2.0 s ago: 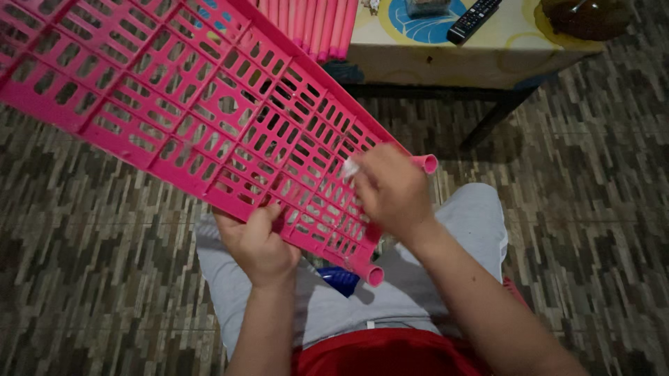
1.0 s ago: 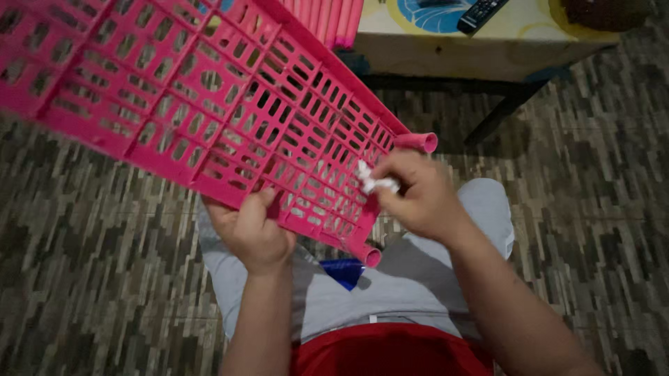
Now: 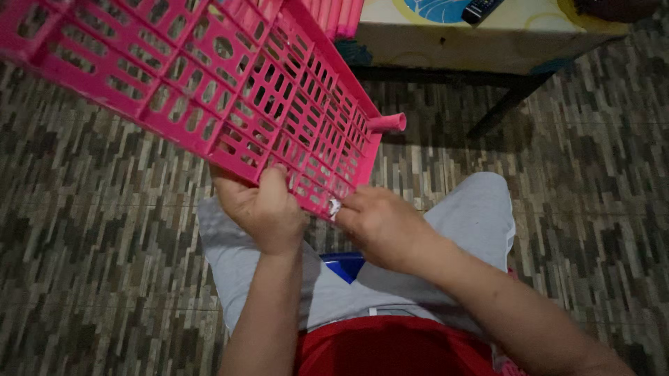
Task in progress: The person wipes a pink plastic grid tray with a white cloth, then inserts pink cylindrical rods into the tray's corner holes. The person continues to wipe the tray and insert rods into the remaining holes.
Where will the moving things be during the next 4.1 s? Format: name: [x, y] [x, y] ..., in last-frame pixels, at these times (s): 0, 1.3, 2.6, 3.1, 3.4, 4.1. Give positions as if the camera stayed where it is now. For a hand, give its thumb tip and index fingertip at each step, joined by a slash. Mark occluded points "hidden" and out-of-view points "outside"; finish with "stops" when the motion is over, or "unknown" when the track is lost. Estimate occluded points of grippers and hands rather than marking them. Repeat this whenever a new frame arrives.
pink plastic grid tray: [223, 48] [212, 53] [184, 35] [207, 50] [202, 48] [170, 56]
small crumpled white cloth: [333, 207] [359, 167] [348, 191] [343, 205] [339, 214] [370, 183]
left hand: [276, 164]/[250, 134] [273, 160]/[231, 121] [253, 167]/[203, 127] [264, 158]/[221, 125] [266, 156]/[225, 120] [233, 161]/[173, 113]
right hand: [351, 230]/[336, 219] [367, 171]/[363, 160] [361, 204]/[358, 193] [351, 253]/[334, 218] [347, 233]/[349, 218] [401, 200]/[368, 184]

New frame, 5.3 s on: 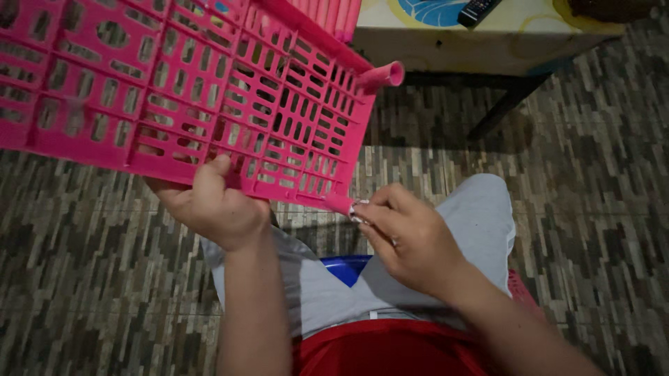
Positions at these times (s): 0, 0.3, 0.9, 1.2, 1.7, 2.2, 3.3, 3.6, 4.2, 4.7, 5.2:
pink plastic grid tray: [146, 63] [170, 61] [256, 69] [272, 74] [267, 75] [269, 75] [240, 73] [243, 76] [244, 75] [284, 82] [297, 78]
small crumpled white cloth: [359, 212] [377, 204] [393, 116] [379, 148] [385, 158] [352, 184] [396, 151] [370, 196] [364, 207] [338, 174] [362, 138]
left hand: [219, 164]/[144, 127] [235, 167]/[177, 121] [289, 187]/[254, 148] [305, 186]/[277, 156] [298, 188]/[269, 151] [299, 184]/[270, 151] [276, 181]/[243, 137] [279, 185]/[246, 141] [280, 184]/[248, 140] [297, 179]/[279, 149] [301, 180]/[290, 152]
right hand: [365, 228]/[359, 214] [388, 209]/[379, 205] [400, 129]/[405, 105] [376, 148]/[370, 134] [394, 145]/[397, 131] [362, 190]/[355, 185] [404, 159]/[409, 151] [380, 202]/[377, 200] [379, 213]/[373, 202] [351, 176]/[350, 168] [373, 144]/[372, 137]

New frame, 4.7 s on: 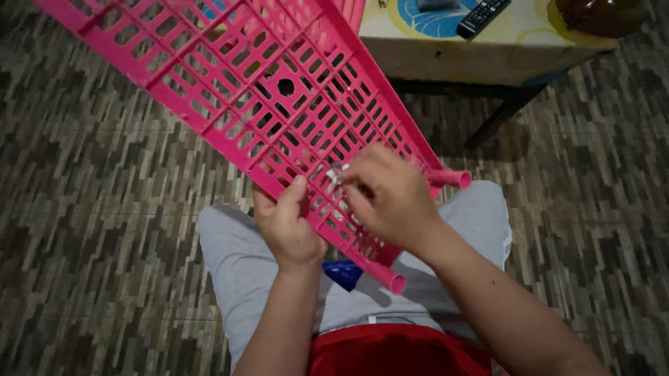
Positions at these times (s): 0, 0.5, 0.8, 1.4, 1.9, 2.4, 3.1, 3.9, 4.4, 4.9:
pink plastic grid tray: [285, 87] [298, 83] [289, 81] [292, 81] [302, 77] [294, 72] [261, 71] [244, 79] [231, 77] [249, 73]
small crumpled white cloth: [338, 175] [360, 141] [364, 167] [390, 120] [386, 123] [401, 123] [422, 120] [390, 133] [409, 162] [360, 166]
left hand: [297, 181]/[280, 152] [302, 181]/[290, 154] [296, 175]/[283, 149] [298, 179]/[287, 153] [305, 183]/[291, 154] [303, 176]/[287, 148] [280, 176]/[264, 145] [273, 181]/[251, 155] [265, 177]/[239, 150] [253, 171]/[249, 144]
right hand: [350, 178]/[349, 170] [371, 147]/[370, 139] [377, 170]/[375, 166] [394, 151]/[399, 129] [400, 128]/[400, 117] [404, 136]/[406, 128] [439, 137]/[435, 131] [385, 153]/[390, 135] [422, 163]/[417, 155] [370, 169]/[367, 158]

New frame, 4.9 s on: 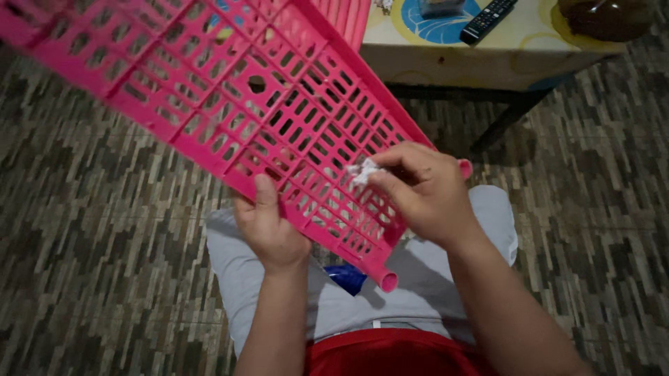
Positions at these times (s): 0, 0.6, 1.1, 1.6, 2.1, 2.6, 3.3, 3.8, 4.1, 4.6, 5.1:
pink plastic grid tray: [256, 84] [275, 92] [303, 100] [331, 97] [331, 106] [331, 129] [322, 123] [332, 128] [324, 128] [323, 128] [313, 124]
small crumpled white cloth: [364, 173] [326, 194] [321, 176] [295, 165] [348, 153] [397, 142] [358, 152] [363, 141] [333, 198] [363, 151] [376, 150]
left hand: [259, 179]/[255, 152] [261, 188]/[270, 156] [285, 194]/[295, 165] [304, 206]/[299, 160] [287, 188]/[307, 161] [300, 193]/[283, 154] [302, 199]/[268, 155] [312, 204]/[279, 161] [302, 202]/[271, 162] [303, 200]/[281, 162] [293, 197]/[264, 160]
right hand: [374, 176]/[371, 165] [334, 210]/[329, 191] [330, 191]/[323, 181] [314, 189]/[302, 168] [317, 226]/[311, 211] [393, 151]/[399, 127] [362, 158]/[364, 156] [366, 150]/[370, 141] [339, 207]/[334, 197] [369, 160]/[372, 137] [382, 159]/[384, 142]

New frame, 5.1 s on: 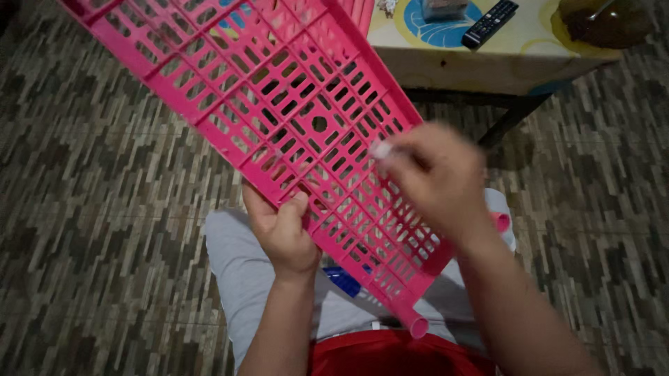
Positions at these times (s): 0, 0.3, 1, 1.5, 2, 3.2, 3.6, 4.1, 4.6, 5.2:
pink plastic grid tray: [319, 123] [333, 128] [323, 122] [320, 123] [343, 123] [341, 136] [350, 140] [351, 141] [347, 140] [358, 137]
small crumpled white cloth: [382, 150] [388, 113] [389, 113] [378, 116] [322, 137] [317, 170] [345, 197] [362, 127] [329, 160] [393, 111]
left hand: [298, 196]/[269, 159] [311, 204]/[278, 162] [301, 198]/[275, 157] [301, 195]/[272, 157] [331, 205]/[303, 159] [325, 207]/[305, 156] [326, 216]/[308, 158] [322, 215]/[300, 151] [321, 214]/[301, 155] [321, 214]/[294, 153]
right hand: [387, 159]/[390, 143] [394, 127]/[396, 113] [390, 129]/[398, 124] [393, 129]/[397, 124] [332, 157]/[329, 137] [341, 173]/[326, 163] [359, 192]/[344, 187] [368, 139]/[367, 123] [346, 173]/[349, 163] [394, 122]/[400, 118]

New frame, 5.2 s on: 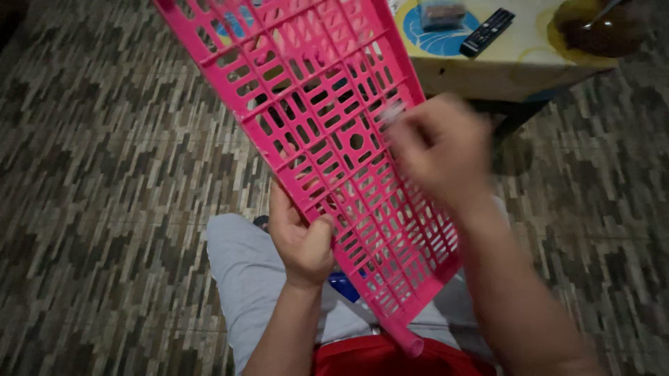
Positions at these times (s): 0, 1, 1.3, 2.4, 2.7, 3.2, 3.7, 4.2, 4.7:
pink plastic grid tray: [356, 141] [351, 141] [349, 142] [345, 145] [344, 134] [344, 133] [331, 137] [315, 129] [302, 130]
small crumpled white cloth: [391, 115] [329, 133] [349, 164] [348, 162] [347, 143] [355, 148] [408, 109] [396, 138] [434, 143]
left hand: [320, 217]/[293, 157] [322, 215]/[305, 159] [318, 213]/[288, 154] [333, 216]/[310, 159] [335, 219]/[316, 164] [338, 219]/[308, 163] [308, 209]/[280, 160] [295, 205]/[259, 157] [284, 203]/[244, 160]
right hand: [392, 126]/[397, 122] [338, 148]/[345, 140] [367, 173]/[369, 169] [344, 160]/[353, 155] [340, 141]/[348, 138] [346, 145]/[355, 145] [412, 118]/[414, 104] [395, 140]/[398, 137] [443, 143]/[433, 129]

